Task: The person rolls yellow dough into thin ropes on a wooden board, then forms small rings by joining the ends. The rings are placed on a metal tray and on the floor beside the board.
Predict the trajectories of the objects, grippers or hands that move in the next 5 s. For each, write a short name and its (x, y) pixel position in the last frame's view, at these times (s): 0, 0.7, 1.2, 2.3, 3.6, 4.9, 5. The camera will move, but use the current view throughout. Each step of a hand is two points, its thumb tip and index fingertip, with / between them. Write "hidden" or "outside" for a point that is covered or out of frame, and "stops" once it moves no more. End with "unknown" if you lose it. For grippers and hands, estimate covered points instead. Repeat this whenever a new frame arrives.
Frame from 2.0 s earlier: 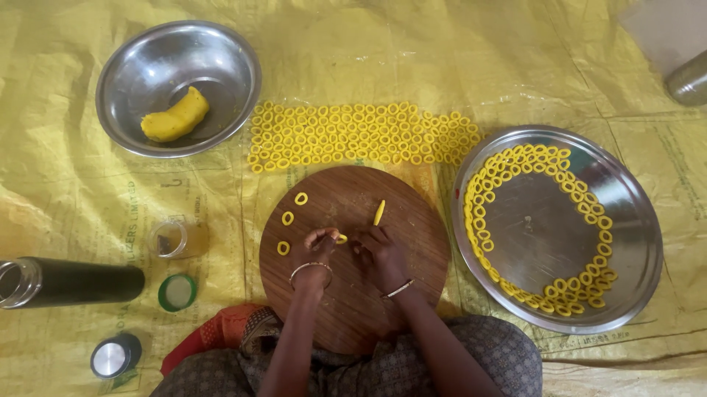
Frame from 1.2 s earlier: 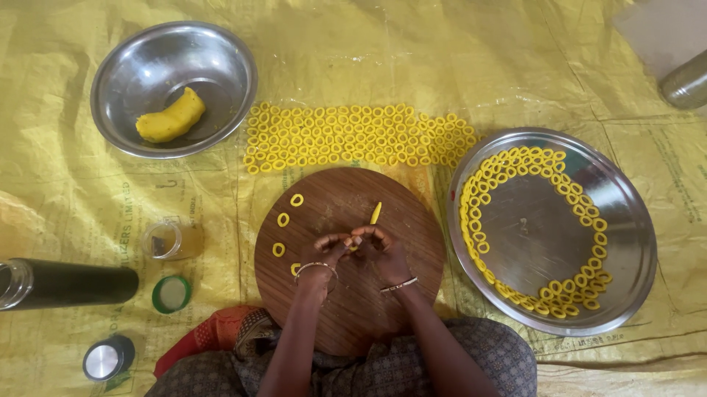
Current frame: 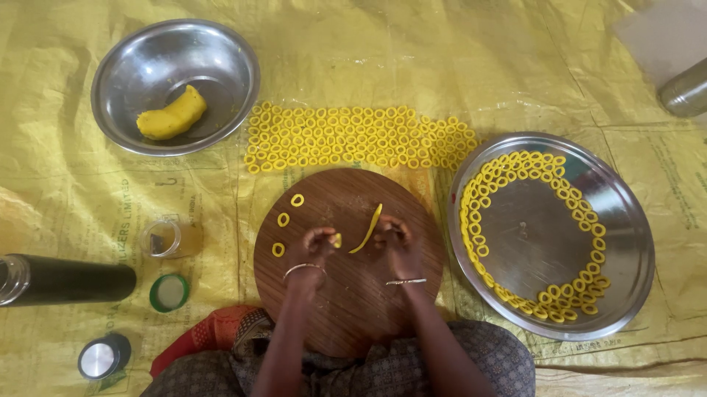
yellow dough rope: (370, 230) (370, 230) (374, 231) (369, 240) (372, 246) (376, 238) (377, 232)
small yellow dough ring: (336, 240) (304, 241) stops
left hand: (334, 240)/(332, 234) (297, 248)/(299, 235) (362, 256)/(359, 243) (347, 306)/(338, 277) (357, 308)/(338, 276) (359, 296)/(338, 275) (363, 293)/(339, 274)
right hand: (386, 226)/(382, 219) (392, 227)/(388, 220) (389, 234)/(378, 215) (346, 268)/(352, 233) (353, 281)/(359, 245) (364, 255)/(376, 224) (365, 242)/(377, 211)

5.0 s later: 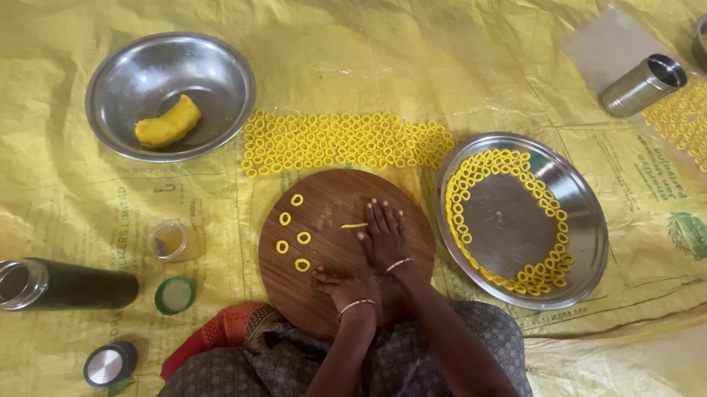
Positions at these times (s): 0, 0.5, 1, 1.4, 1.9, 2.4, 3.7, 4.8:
yellow dough rope: (371, 225) (377, 228) (378, 233) (381, 237) (384, 230) (385, 225) (392, 229) (393, 232)
right hand: (360, 235)/(371, 206) (364, 243)/(378, 211) (368, 260)/(381, 225) (374, 268)/(386, 232) (376, 251)/(390, 215) (376, 246)/(395, 207) (387, 254)/(409, 213) (422, 243)/(418, 223)

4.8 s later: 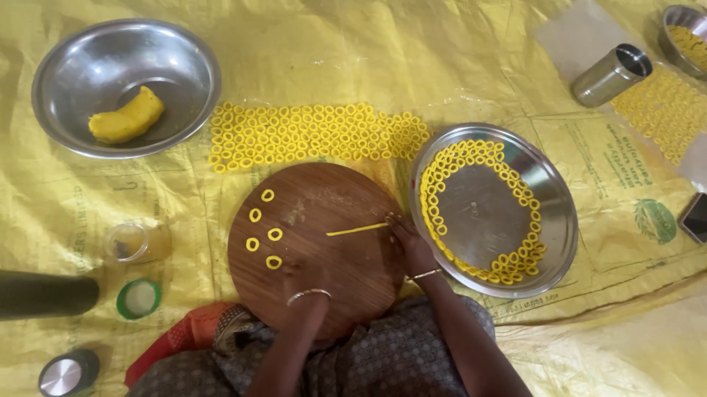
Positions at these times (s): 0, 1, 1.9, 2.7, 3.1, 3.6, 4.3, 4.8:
yellow dough rope: (363, 228) (341, 229) (330, 225) (331, 242) (332, 239) (332, 226) (335, 235) (337, 237)
left hand: (321, 276)/(308, 268) (313, 237)/(314, 230) (311, 285)/(310, 285) (315, 295)/(313, 296) (312, 295)/(310, 294) (315, 292)/(313, 294) (314, 285)/(313, 289) (313, 291)/(310, 293)
right hand: (393, 239)/(388, 218) (380, 234)/(378, 224) (341, 240)/(356, 204) (353, 269)/(365, 231) (371, 249)/(374, 222) (349, 249)/(363, 211) (361, 261)/(370, 223) (354, 255)/(365, 220)

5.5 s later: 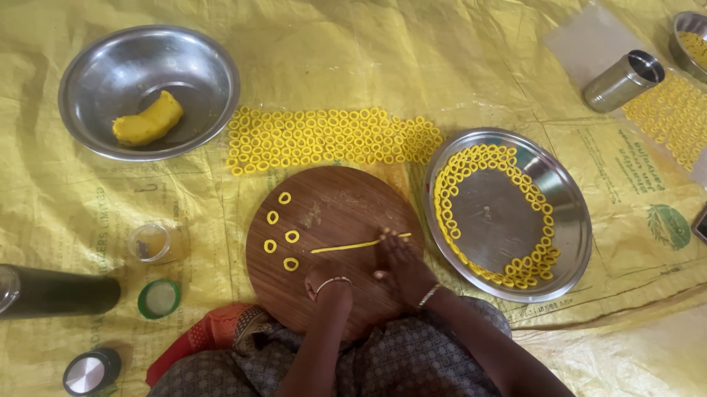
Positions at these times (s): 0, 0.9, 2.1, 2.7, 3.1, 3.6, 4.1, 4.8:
left hand: (335, 292)/(332, 293) (337, 287)/(334, 289) (341, 282)/(333, 285) (335, 280)/(332, 281) (321, 279)/(318, 284) (308, 286)/(305, 290) (310, 289)/(306, 292) (315, 284)/(306, 289)
right hand: (378, 269)/(387, 232) (359, 257)/(369, 219) (355, 288)/(365, 244) (342, 266)/(349, 227) (335, 273)/(346, 232) (336, 296)/(345, 254) (319, 278)/(329, 236) (316, 282)/(320, 241)

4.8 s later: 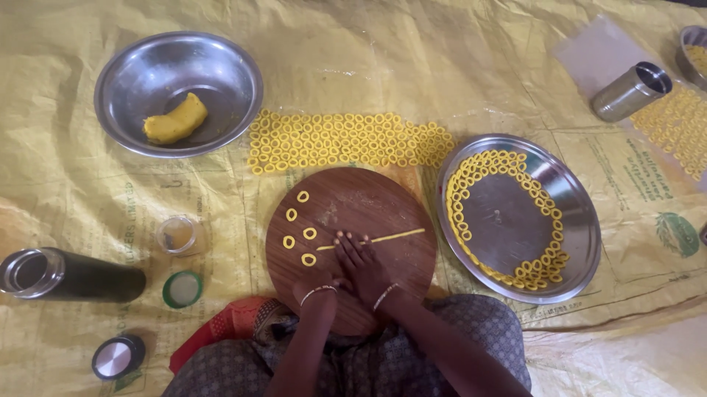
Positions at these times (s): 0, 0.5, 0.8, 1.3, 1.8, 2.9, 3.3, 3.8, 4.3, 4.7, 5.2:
yellow dough rope: (371, 240) (374, 244) (381, 244) (379, 241) (382, 240) (392, 239) stops
small yellow dough ring: hidden hidden hidden hidden (355, 250) (353, 251) (354, 253) (355, 252) (354, 251) (352, 251) (339, 252)
left hand: (333, 281)/(324, 286) (332, 251)/(333, 244) (340, 248)/(341, 244) (348, 245)/(346, 247) (347, 237)/(342, 242) (352, 240)/(350, 243) (357, 245)/(353, 245) (359, 244)/(354, 245) (355, 243)/(349, 240) (348, 244)/(347, 236) (343, 240)/(339, 239)
right hand: (334, 278)/(338, 239) (369, 262)/(363, 259) (372, 256)/(366, 253) (361, 259)/(361, 252) (367, 254)/(362, 246) (362, 253)/(362, 243) (362, 254)/(361, 245) (365, 249)/(360, 237) (369, 253)/(360, 240) (367, 252)/(361, 243) (359, 253)/(357, 243)

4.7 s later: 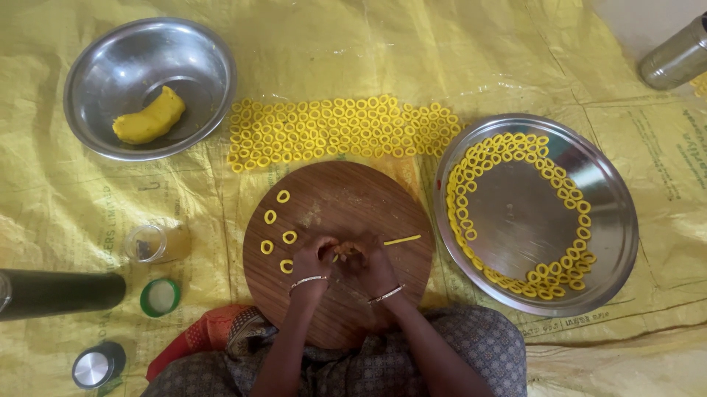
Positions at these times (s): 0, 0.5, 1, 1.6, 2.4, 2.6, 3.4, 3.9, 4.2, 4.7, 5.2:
small yellow dough ring: (339, 255) (327, 255) (332, 251) (320, 256) (316, 251) stops
left hand: (333, 248)/(333, 239) (327, 245)/(325, 242) (329, 241)/(332, 243) (317, 254)/(320, 250) (351, 253)/(351, 246) (362, 244)/(356, 241) (362, 234)/(358, 231) (366, 234)/(364, 230) (366, 234)/(364, 232) (364, 243)/(363, 239) (356, 244)/(351, 232)
right hand: (350, 259)/(342, 250) (341, 261)/(337, 250) (340, 249)/(340, 243) (363, 237)/(359, 228) (384, 254)/(380, 246) (369, 264)/(372, 251) (382, 248)/(380, 240) (382, 245)/(378, 238) (377, 244)/(377, 238) (380, 242)/(377, 230) (368, 248)/(364, 238)

